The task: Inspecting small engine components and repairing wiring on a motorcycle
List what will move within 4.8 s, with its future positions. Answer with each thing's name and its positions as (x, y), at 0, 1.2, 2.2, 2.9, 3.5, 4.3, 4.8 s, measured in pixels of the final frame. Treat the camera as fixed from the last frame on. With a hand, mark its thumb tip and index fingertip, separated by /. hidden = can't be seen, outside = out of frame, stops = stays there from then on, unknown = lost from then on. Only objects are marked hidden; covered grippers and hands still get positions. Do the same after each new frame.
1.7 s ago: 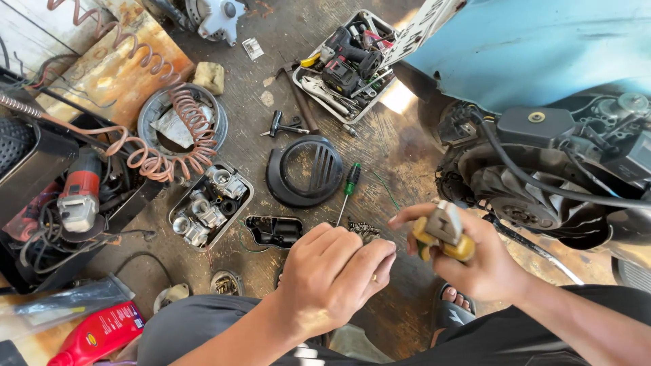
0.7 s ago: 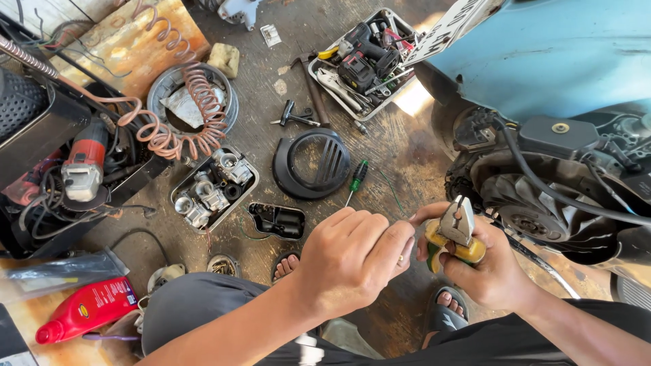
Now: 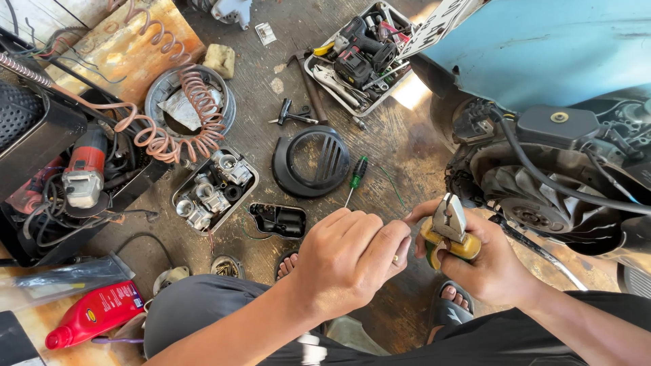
yellow-green handled pliers: (449, 232) (404, 247) stops
small brass carburetor jets: (396, 259) (370, 228) (368, 232) (281, 177) (301, 180) (266, 205) (315, 243)
left hand: (403, 228)/(396, 232) (378, 236)/(385, 233) (366, 236)/(379, 235) (290, 183)/(291, 181) (322, 189)/(330, 181) (293, 208)/(299, 210) (328, 245)/(333, 248)
right hand: (444, 259)/(415, 222) (385, 200)/(393, 205) (382, 249)/(397, 237) (461, 152)/(460, 131) (392, 173)/(387, 165) (302, 217)/(302, 208) (339, 246)/(333, 243)

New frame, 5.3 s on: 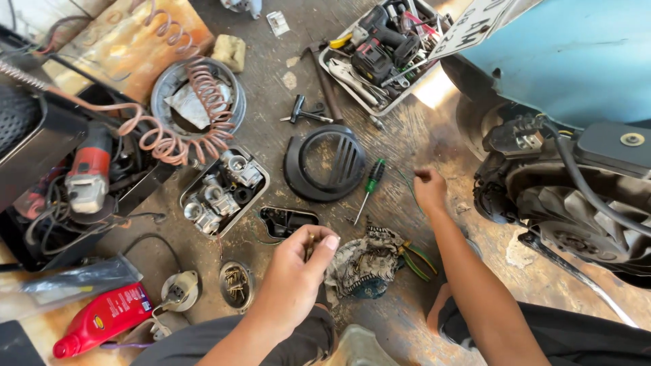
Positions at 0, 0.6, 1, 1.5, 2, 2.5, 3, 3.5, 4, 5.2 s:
small brass carburetor jets: (311, 244) (312, 235) (309, 220) (318, 239) (334, 228) (351, 252) (364, 259) (356, 277) (388, 304) (355, 267)
thin green wire: (406, 181) (403, 175) (391, 169) (403, 278) (378, 298) (413, 319) (435, 327) (441, 338) (416, 314) hidden
left hand: (332, 244)/(341, 245) (332, 237)/(338, 238) (329, 223)/(335, 220) (348, 243)/(353, 234) (331, 233)/(336, 230) (365, 254)/(367, 252) (383, 261)/(383, 259) (381, 282)/(381, 270) (388, 310)/(389, 299) (369, 267)/(360, 256)
right hand: (416, 178)/(416, 174) (402, 176)/(404, 175) (392, 171)/(389, 157) (388, 236)/(387, 229) (381, 240)/(370, 231) (409, 270)/(407, 261) (421, 272)/(417, 260) (423, 283)/(420, 275) (417, 321)/(415, 313) (391, 302)/(391, 284)

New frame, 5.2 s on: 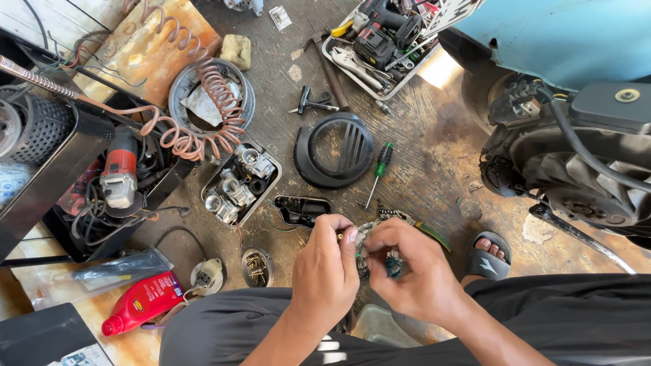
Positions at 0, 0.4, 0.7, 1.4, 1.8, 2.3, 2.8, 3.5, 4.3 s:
small brass carburetor jets: (341, 235) (340, 238) (341, 241) (344, 249) (334, 246) (341, 253) (334, 246) (342, 263) (340, 259)
right hand: (374, 265)/(371, 246) (366, 267)/(362, 257) (363, 275)/(360, 263) (370, 267)/(371, 283) (381, 270)/(386, 231) (370, 265)/(368, 265) (361, 266)/(368, 254) (382, 253)/(388, 275) (373, 267)/(370, 273)

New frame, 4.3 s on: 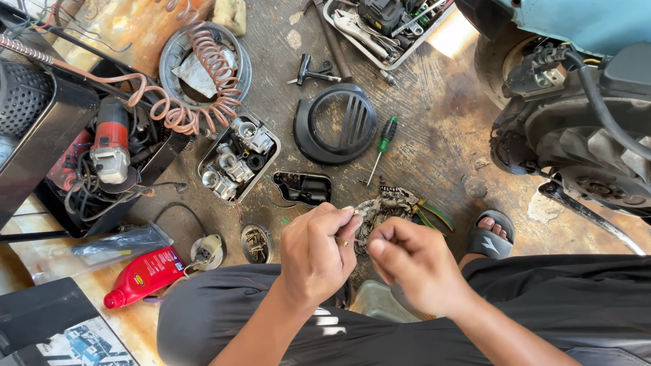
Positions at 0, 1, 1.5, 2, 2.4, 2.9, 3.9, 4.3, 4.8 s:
small brass carburetor jets: (345, 241) (337, 233) (334, 226) (342, 237) (348, 248) (328, 218) (382, 245) stops
thin green wire: hidden hidden hidden hidden hidden (357, 242) (404, 253) (404, 250) (428, 250)
left hand: (349, 216)/(344, 210) (348, 215)/(336, 206) (349, 213)/(340, 204) (353, 213)/(340, 208) (358, 215)/(346, 215) (347, 209)/(343, 203) (382, 244)/(382, 240) (382, 244)/(382, 240) (383, 240)/(381, 233)
right hand: (378, 249)/(375, 255) (404, 218)/(386, 221) (376, 239)/(379, 235) (380, 241)/(377, 243) (389, 222)/(396, 249) (361, 258)/(360, 241) (403, 262)/(412, 249) (407, 261)/(411, 248) (406, 257)/(413, 243)

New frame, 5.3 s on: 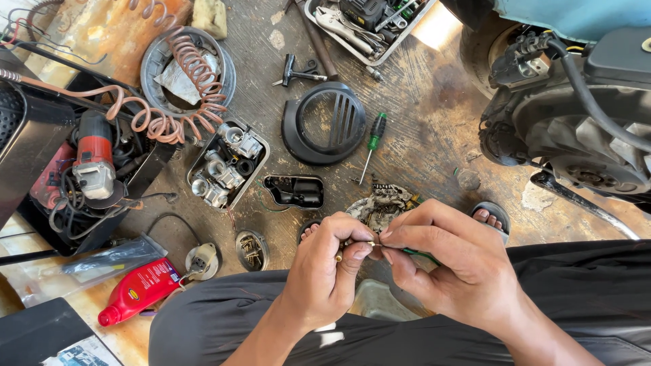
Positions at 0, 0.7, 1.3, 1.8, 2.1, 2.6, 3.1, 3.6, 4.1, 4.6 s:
small brass carburetor jets: (369, 244) (372, 248) (378, 250) (348, 262) (345, 256) (343, 257) (372, 246) (376, 249) (377, 251) (374, 259)
thin green wire: (417, 253) (417, 254) (419, 254) hidden hidden hidden (415, 244) (404, 247) (416, 245) (440, 297)
left hand: (371, 245)/(367, 236) (372, 249)/(371, 241) (375, 252)/(373, 245) (371, 248)/(367, 246) (368, 248)/(363, 251) (374, 246)/(366, 241) (372, 252)/(366, 243) (377, 254)/(374, 251) (379, 258)/(373, 251) (374, 265)/(378, 259)
right hand: (390, 259)/(387, 241) (386, 258)/(387, 244) (388, 261)/(392, 249) (388, 256)/(386, 244) (388, 255)/(387, 244) (389, 251)/(387, 241) (390, 257)/(388, 237) (389, 260)/(391, 245) (390, 259)/(389, 246) (404, 255)/(401, 249)

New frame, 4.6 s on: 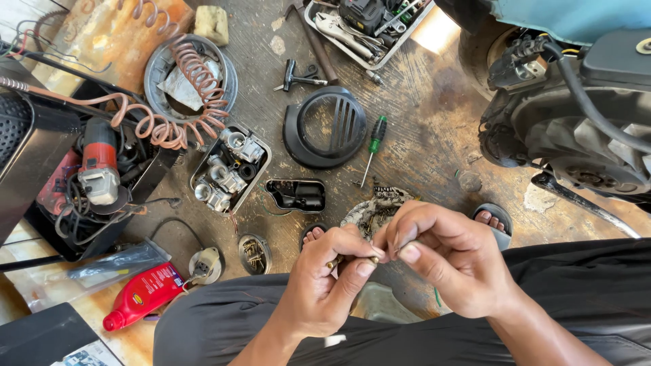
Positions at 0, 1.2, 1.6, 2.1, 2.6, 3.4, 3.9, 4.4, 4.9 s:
small brass carburetor jets: (372, 259) (364, 233) (364, 240) (367, 242) (375, 250) (397, 288) (380, 251) (381, 261) (380, 260)
thin green wire: (437, 296) (394, 250) (396, 252) (404, 255) (413, 259) (415, 262) (416, 264) (417, 280) (416, 283)
left hand: (373, 265)/(377, 260) (367, 240)/(361, 232) (361, 238)/(357, 237) (364, 238)/(362, 239) (374, 241)/(368, 244) (388, 278)/(380, 291) (377, 248)/(372, 248) (379, 252)/(371, 257) (380, 256)/(372, 257)
right hand: (402, 255)/(398, 250) (398, 258)/(402, 252) (403, 262)/(406, 253) (408, 264)/(413, 252) (419, 266)/(421, 257) (453, 293)/(442, 288) (424, 270)/(426, 260) (421, 287)/(429, 277) (418, 292)/(425, 284)

